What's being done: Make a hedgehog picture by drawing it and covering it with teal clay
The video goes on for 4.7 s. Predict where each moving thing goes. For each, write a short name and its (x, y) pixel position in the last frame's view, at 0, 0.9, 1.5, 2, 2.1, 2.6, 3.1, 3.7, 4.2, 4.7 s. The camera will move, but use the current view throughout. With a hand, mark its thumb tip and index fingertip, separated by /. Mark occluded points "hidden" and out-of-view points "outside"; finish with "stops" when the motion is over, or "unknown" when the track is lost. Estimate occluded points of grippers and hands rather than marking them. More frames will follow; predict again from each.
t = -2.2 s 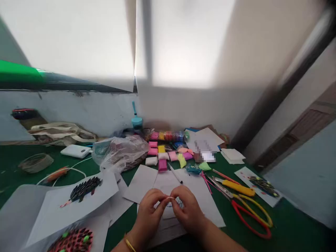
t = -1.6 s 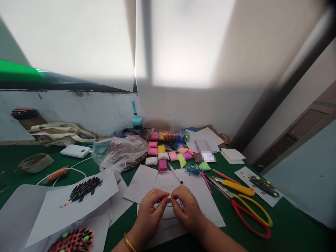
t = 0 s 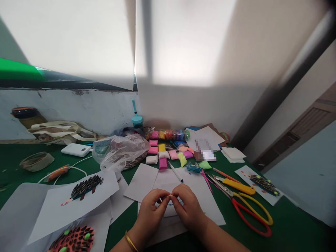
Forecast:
left hand: (170, 197)/(171, 197) (170, 198)/(172, 198) (170, 199)/(173, 194) (169, 197)/(172, 197) (170, 197)/(172, 193) (170, 196)/(170, 200) (170, 197)/(171, 199) (169, 197)/(168, 202) stops

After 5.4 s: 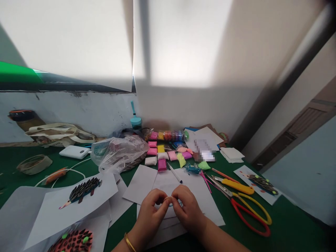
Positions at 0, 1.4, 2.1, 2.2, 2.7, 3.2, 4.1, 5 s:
left hand: (169, 198)/(167, 204) (167, 198)/(169, 197) (169, 199)/(169, 200) (168, 198)/(169, 199) (169, 198)/(169, 198) (169, 199)/(170, 197) (168, 199)/(169, 200) (169, 198)/(169, 200)

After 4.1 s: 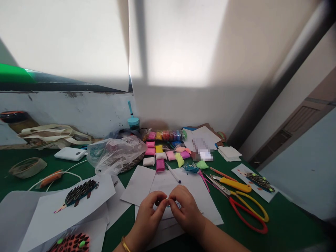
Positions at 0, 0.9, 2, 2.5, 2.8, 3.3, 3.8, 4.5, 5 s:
left hand: (166, 200)/(167, 201) (167, 199)/(167, 200) (165, 199)/(167, 203) (165, 199)/(165, 204) (167, 201)/(168, 195) (167, 196)/(165, 202) (167, 198)/(167, 203) (166, 198)/(166, 194) (166, 198)/(167, 199)
right hand: (171, 200)/(171, 205) (171, 200)/(171, 204) (165, 204)/(165, 206) (165, 205)/(164, 206) (166, 203)/(166, 205) (169, 199)/(169, 202) stops

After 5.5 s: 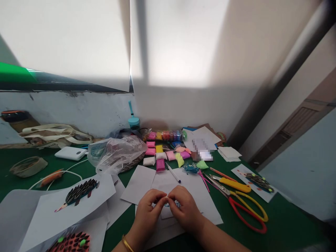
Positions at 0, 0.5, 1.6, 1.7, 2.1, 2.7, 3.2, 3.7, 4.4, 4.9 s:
left hand: (166, 198)/(167, 198) (165, 197)/(166, 200) (167, 197)/(166, 201) (166, 197)/(166, 199) (167, 197)/(165, 203) (165, 196)/(164, 202) (166, 196)/(166, 199) (166, 198)/(167, 193) (166, 197)/(166, 190) (166, 198)/(166, 203)

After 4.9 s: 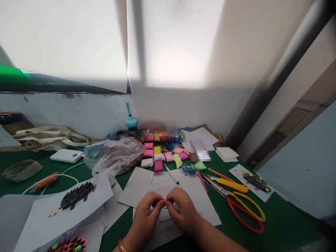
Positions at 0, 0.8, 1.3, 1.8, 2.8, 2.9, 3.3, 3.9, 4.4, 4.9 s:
right hand: (168, 202)/(168, 206) (169, 201)/(166, 204) (212, 152)/(208, 146) (208, 150)/(204, 145) (169, 199)/(169, 205) (167, 201)/(167, 204) (168, 200)/(168, 205) (167, 203)/(167, 207) (166, 202)/(167, 207) (199, 164)/(202, 156)

